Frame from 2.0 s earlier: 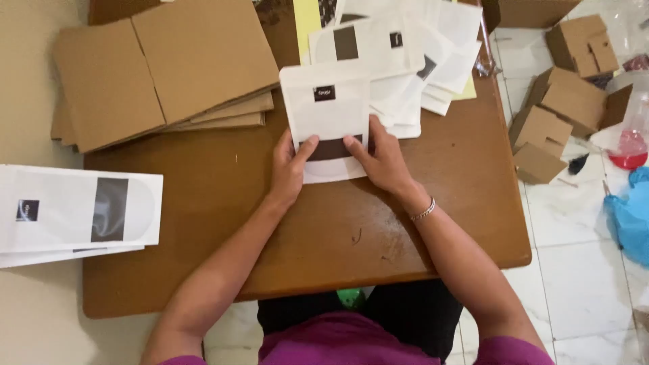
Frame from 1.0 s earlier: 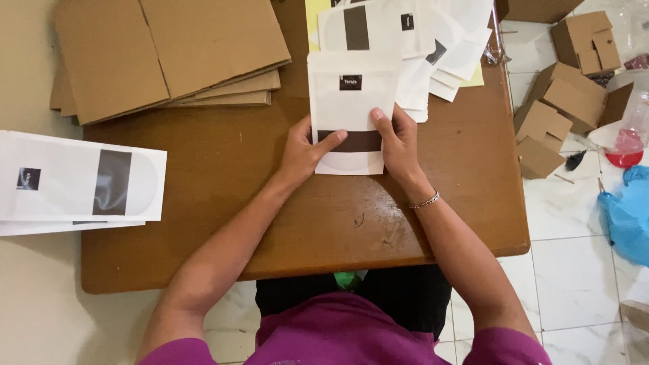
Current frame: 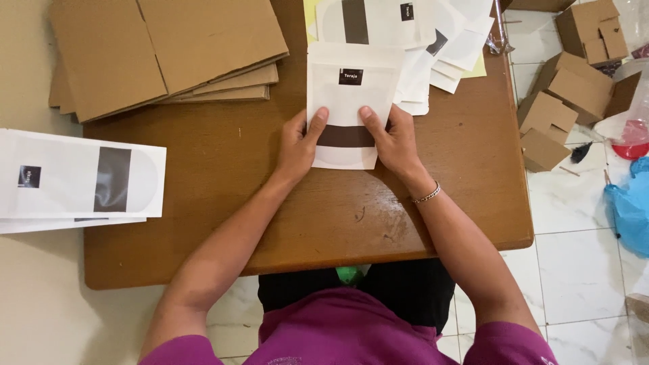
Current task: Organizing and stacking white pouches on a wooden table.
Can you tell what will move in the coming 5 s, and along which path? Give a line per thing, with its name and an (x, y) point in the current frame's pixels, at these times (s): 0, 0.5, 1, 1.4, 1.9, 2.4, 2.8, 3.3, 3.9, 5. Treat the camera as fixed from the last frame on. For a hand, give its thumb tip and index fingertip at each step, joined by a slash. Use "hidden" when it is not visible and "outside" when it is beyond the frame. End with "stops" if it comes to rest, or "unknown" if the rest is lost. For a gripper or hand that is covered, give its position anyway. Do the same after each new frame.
white pouch with dark window and black label: (349, 106) (355, 115) (343, 107) (357, 87) (340, 72) (347, 76) (351, 90) (341, 82) (332, 78) (360, 111)
left hand: (324, 108)/(327, 132) (326, 112)/(325, 139) (314, 104)/(319, 129) (348, 124)/(342, 109) (338, 114)/(330, 96) (338, 119)/(336, 108) (343, 120)/(343, 117) (340, 122)/(333, 108) (313, 108)/(320, 118) (320, 109)/(329, 115)
right hand: (361, 104)/(363, 122) (373, 106)/(372, 125) (350, 117)/(358, 129) (371, 113)/(373, 127) (351, 113)/(361, 127) (374, 106)/(371, 111) (381, 104)/(375, 111) (359, 115)/(361, 116) (344, 121)/(351, 122) (410, 106)/(388, 112)

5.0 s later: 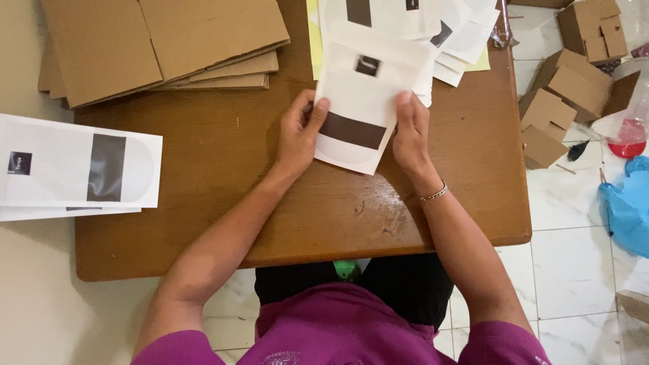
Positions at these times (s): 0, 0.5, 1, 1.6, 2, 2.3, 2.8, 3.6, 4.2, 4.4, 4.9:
white pouch with dark window and black label: (362, 102) (323, 132) (371, 88) (337, 83) (340, 79) (365, 65) (359, 81) (341, 89) (376, 54) (359, 56) (362, 71)
left hand: (322, 99)/(331, 106) (312, 139)/(351, 118) (285, 81)/(313, 81) (301, 90)/(298, 85) (297, 87)/(295, 85) (278, 87)/(276, 67) (254, 93)/(269, 72) (256, 94)/(270, 75) (321, 96)/(316, 95) (326, 98)/(312, 86) (313, 102)/(315, 112)
right hand: (412, 99)/(390, 104) (352, 123)/(342, 107) (411, 82)/(406, 80) (368, 100)/(369, 96) (370, 100)/(371, 99) (366, 107)/(372, 114) (364, 112)/(370, 117) (365, 111)/(373, 117) (371, 96)/(373, 85) (376, 96)/(374, 91) (404, 80)/(401, 81)

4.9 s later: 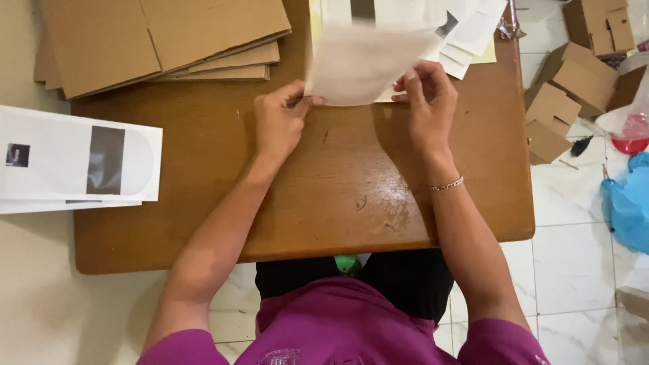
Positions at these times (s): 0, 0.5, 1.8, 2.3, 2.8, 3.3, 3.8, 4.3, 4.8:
white pouch with dark window and black label: (365, 64) (368, 70) (348, 53) (352, 51) (345, 66) (351, 53) (365, 62) (372, 68) (385, 85)
left hand: (315, 96)/(317, 106) (320, 99)/(323, 103) (324, 102)/(322, 86) (329, 100)/(308, 110) (310, 100)/(315, 95) (325, 102)/(309, 78) (340, 121)/(324, 100) (369, 153)/(354, 112) (347, 110)/(322, 63)
right hand: (408, 73)/(405, 74) (408, 80)/(411, 83) (403, 75)/(396, 74) (386, 82)/(390, 72) (409, 72)/(403, 68) (382, 84)/(388, 76) (381, 89)/(397, 74) (383, 103)/(372, 74) (387, 90)/(387, 72)

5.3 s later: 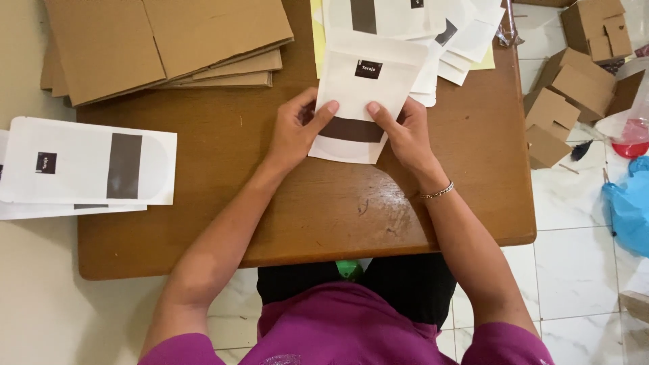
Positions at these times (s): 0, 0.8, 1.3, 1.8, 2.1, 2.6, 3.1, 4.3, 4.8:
white pouch with dark window and black label: (362, 98) (356, 98) (355, 82) (351, 85) (349, 84) (349, 73) (349, 73) (354, 73) (350, 81)
left hand: (341, 104)/(342, 104) (344, 109)/(341, 108) (351, 122)/(350, 112) (340, 107)/(340, 120) (340, 105)/(340, 117) (343, 120)/(340, 107) (337, 95)/(342, 110) (349, 125)/(342, 103) (346, 122)/(338, 107)
right hand: (365, 102)/(368, 107) (363, 102)/(368, 110) (369, 107)/(373, 112) (354, 111)/(355, 110) (347, 115)/(351, 113) (348, 118)/(352, 115) (374, 102)/(369, 122) (356, 114)/(364, 116) (368, 108)/(372, 129)

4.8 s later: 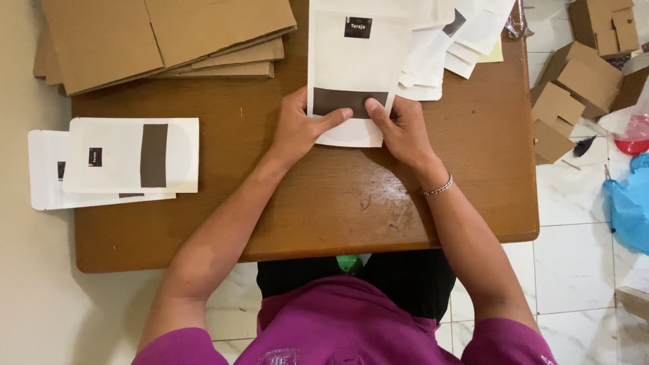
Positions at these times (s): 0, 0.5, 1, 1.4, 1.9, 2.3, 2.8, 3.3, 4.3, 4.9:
white pouch with dark window and black label: (355, 71) (357, 73) (355, 79) (352, 83) (359, 92) (361, 96) (359, 99) (359, 114) (357, 122) (357, 100)
left hand: (351, 114)/(342, 99) (319, 85)/(324, 120) (352, 122)/(346, 100) (331, 96)/(332, 108) (336, 97)/(338, 115) (356, 105)/(349, 112) (355, 105)/(349, 110) (356, 105)/(348, 124) (353, 102)/(341, 122) (352, 108)/(347, 105)
right hand: (372, 100)/(376, 122) (350, 121)/(367, 93) (380, 99)/(380, 115) (355, 104)/(365, 101) (378, 97)/(377, 107) (376, 100)/(383, 112) (368, 101)/(378, 110) (368, 103)/(379, 116) (380, 93)/(384, 105) (348, 111)/(361, 119)

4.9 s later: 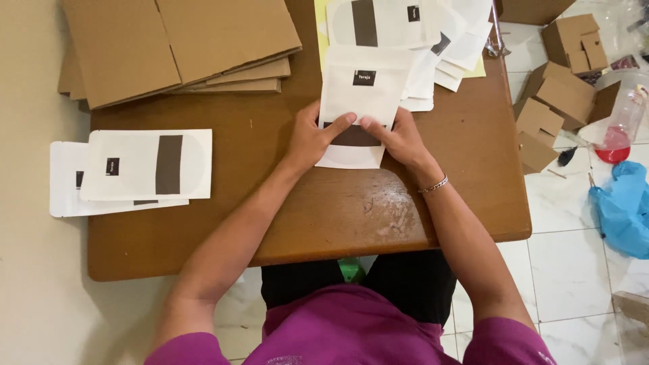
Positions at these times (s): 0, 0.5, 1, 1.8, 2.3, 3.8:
white pouch with dark window and black label: (360, 106) (354, 108) (352, 111) (349, 116) (351, 117) (345, 108)
left hand: (356, 114)/(351, 112) (351, 109)/(346, 115) (349, 107)/(343, 123) (347, 108)/(336, 130) (349, 107)/(340, 127) (341, 103)/(313, 117)
right hand: (352, 117)/(364, 124) (344, 113)/(353, 127) (344, 105)/(352, 126) (349, 102)/(357, 122) (349, 103)/(360, 126) (358, 96)/(371, 115)

